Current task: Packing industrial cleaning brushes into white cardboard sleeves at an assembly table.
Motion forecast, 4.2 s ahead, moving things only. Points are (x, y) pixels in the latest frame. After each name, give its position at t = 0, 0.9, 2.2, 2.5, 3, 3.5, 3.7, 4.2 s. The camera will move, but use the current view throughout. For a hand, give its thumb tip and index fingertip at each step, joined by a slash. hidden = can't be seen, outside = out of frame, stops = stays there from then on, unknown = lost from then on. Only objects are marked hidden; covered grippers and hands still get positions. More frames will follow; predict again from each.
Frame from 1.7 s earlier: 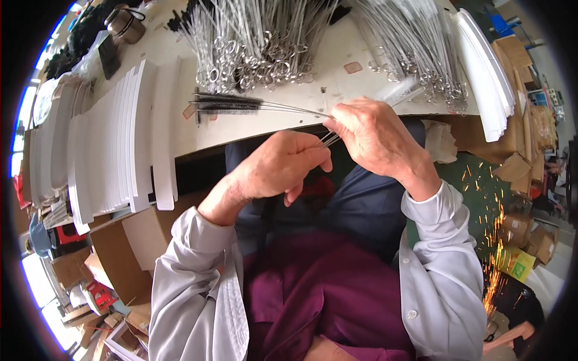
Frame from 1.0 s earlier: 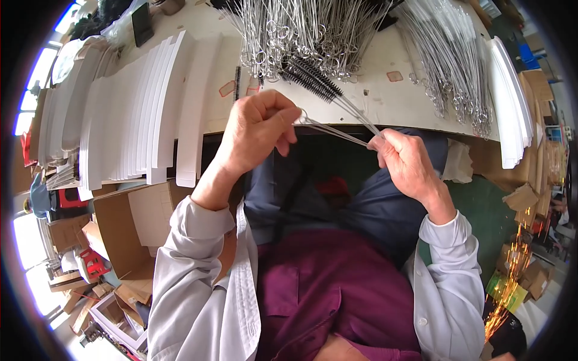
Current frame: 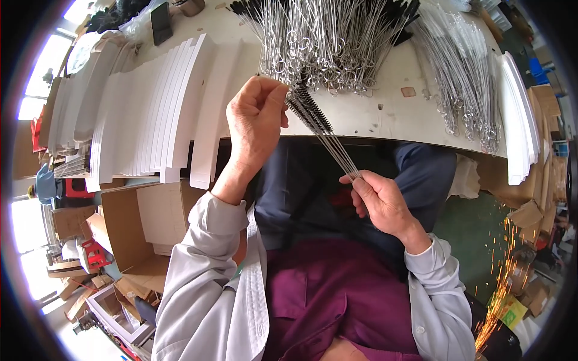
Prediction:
bunch of black and white wire brushes: (331, 143) (322, 141) (311, 136) (297, 153) (291, 154) (288, 159) (299, 161) (301, 144)
long white cardboard sleeve: (212, 111) (212, 111) (183, 99) (183, 93) (180, 107) (183, 104) (222, 103) (212, 105)
left hand: (284, 87)/(285, 92) (330, 135)/(334, 145) (206, 112)/(212, 96) (208, 92)/(214, 79) (201, 98)/(206, 88) (209, 99)/(216, 89) (255, 106)/(263, 100) (236, 98)/(255, 96)
right hand: (355, 179)/(343, 184) (345, 179)/(333, 188) (342, 175)/(329, 167) (333, 191)/(327, 177) (329, 192)/(323, 176) (328, 194)/(319, 187) (325, 183)/(319, 181) (338, 180)/(338, 172)

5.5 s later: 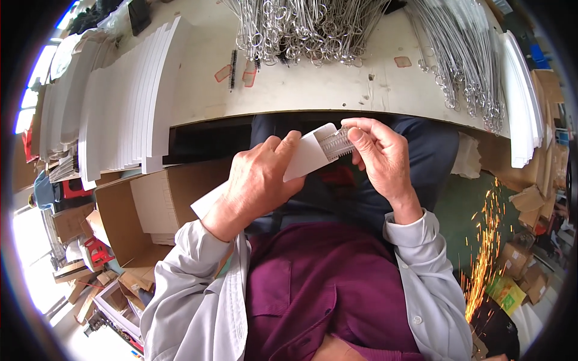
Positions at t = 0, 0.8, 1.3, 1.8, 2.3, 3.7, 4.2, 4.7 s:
long white cardboard sleeve: (266, 173) (278, 176) (279, 177) (297, 167) (304, 166) (312, 171) stops
left hand: (296, 173)/(299, 134) (306, 177)/(304, 141) (306, 179)/(305, 144) (311, 178)/(298, 143) (317, 178)/(304, 137) (325, 177)/(311, 150) (321, 181)/(310, 153) (320, 181)/(306, 152)
right hand: (347, 133)/(343, 128) (334, 135)/(336, 126) (336, 136)/(340, 136) (326, 154)/(330, 138) (329, 159)/(320, 151) (322, 156)/(322, 156) (325, 153)/(325, 160) (316, 168)/(318, 155)

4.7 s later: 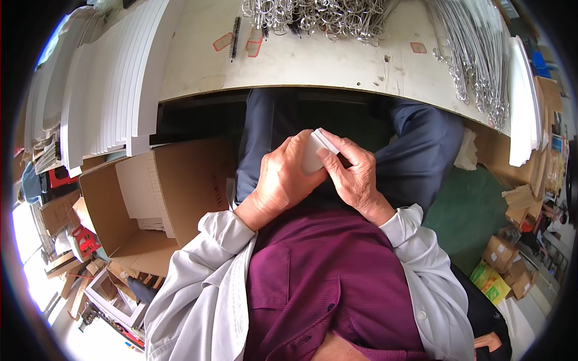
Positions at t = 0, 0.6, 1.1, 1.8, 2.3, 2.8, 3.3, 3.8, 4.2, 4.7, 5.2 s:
long white cardboard sleeve: (313, 153) (315, 147) (163, 114) (74, 111) hidden hidden hidden hidden hidden hidden hidden
long white cardboard sleeve: hidden hidden hidden hidden hidden (523, 100) (523, 100) (523, 100) (522, 101) (531, 111) (355, 82)
left hand: (322, 162)/(309, 130) (324, 163)/(310, 127) (162, 145)/(150, 131) (85, 101)/(74, 102) (197, 71)/(191, 52) (217, 49)/(211, 37) (214, 50)/(209, 40) (217, 50)/(213, 41) (217, 51)/(213, 41) (224, 49)/(219, 39) (360, 133)/(391, 84)
right hand: (320, 149)/(323, 134) (322, 146)/(321, 123) (346, 65)/(344, 58) (345, 62)/(343, 59) (394, 69)/(394, 63) (509, 145)/(522, 141) (507, 140)/(522, 136) (507, 142)/(520, 135) (507, 149)/(520, 140) (524, 146)/(536, 147) (420, 137)/(430, 98)

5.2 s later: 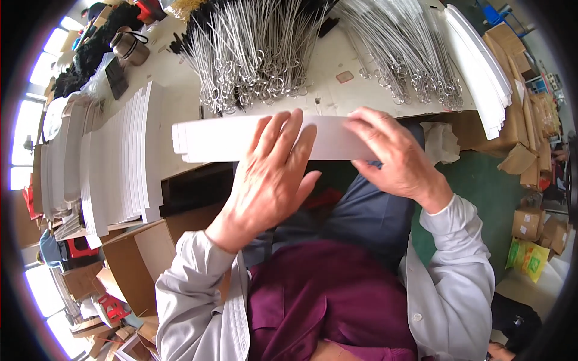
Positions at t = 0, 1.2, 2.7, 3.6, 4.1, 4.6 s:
long white cardboard sleeve: (282, 137) (253, 163) (274, 156) (270, 126) (276, 133) (279, 132)
left hand: (307, 173)/(309, 127) (292, 164)/(294, 127) (295, 169)/(288, 133) (284, 133)/(269, 104) (278, 150)/(266, 119) (221, 165)/(219, 136)
right hand: (364, 155)/(353, 120) (326, 147)/(326, 138) (319, 162)/(309, 126) (321, 124)/(307, 99) (312, 142)/(305, 105) (337, 132)/(334, 93)

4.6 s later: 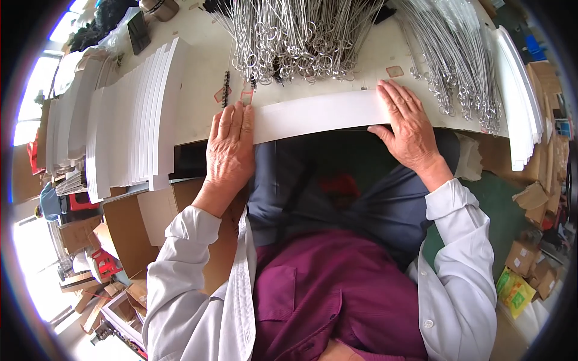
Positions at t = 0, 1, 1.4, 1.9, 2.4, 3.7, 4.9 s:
long white cardboard sleeve: (316, 114) (312, 166) (316, 169) (318, 181) (322, 184) (320, 193) (291, 195)
left hand: (244, 137)/(247, 106) (315, 184)/(304, 151) (331, 186)/(324, 148) (327, 193)/(319, 163) (332, 194)/(321, 174) (329, 201)/(319, 176) (320, 194)/(309, 164)
right hand: (375, 126)/(382, 86) (347, 161)/(353, 142) (334, 170)/(331, 174) (325, 188)/(327, 187) (329, 185)/(334, 165) (331, 172)/(332, 178) (340, 166)/(340, 147)

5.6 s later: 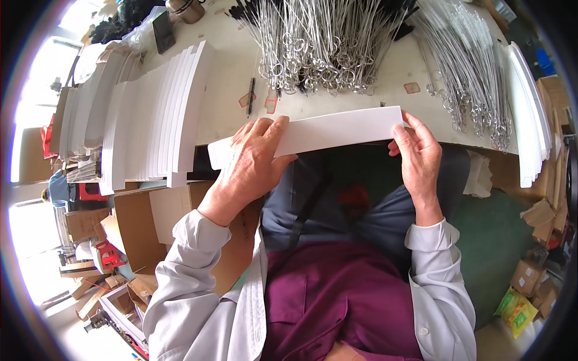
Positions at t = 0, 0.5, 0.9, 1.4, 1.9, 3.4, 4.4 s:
long white cardboard sleeve: (307, 135) (224, 101) (232, 103) stops
bunch of black-bristled wire brushes: hidden hidden hidden hidden (245, 6) (465, 90) (481, 89)
left hand: (289, 156)/(286, 118) (238, 104)/(213, 102) (248, 84)/(234, 80) (264, 68)/(261, 69) (241, 7)/(245, 11) (391, 176)/(407, 170) (378, 140)/(390, 130)
right hand: (397, 126)/(399, 111) (392, 115)/(390, 109) (390, 116)/(390, 111) (391, 116)/(391, 113) (310, 65)/(312, 38) (463, 92)/(445, 81) (483, 113)/(484, 113)

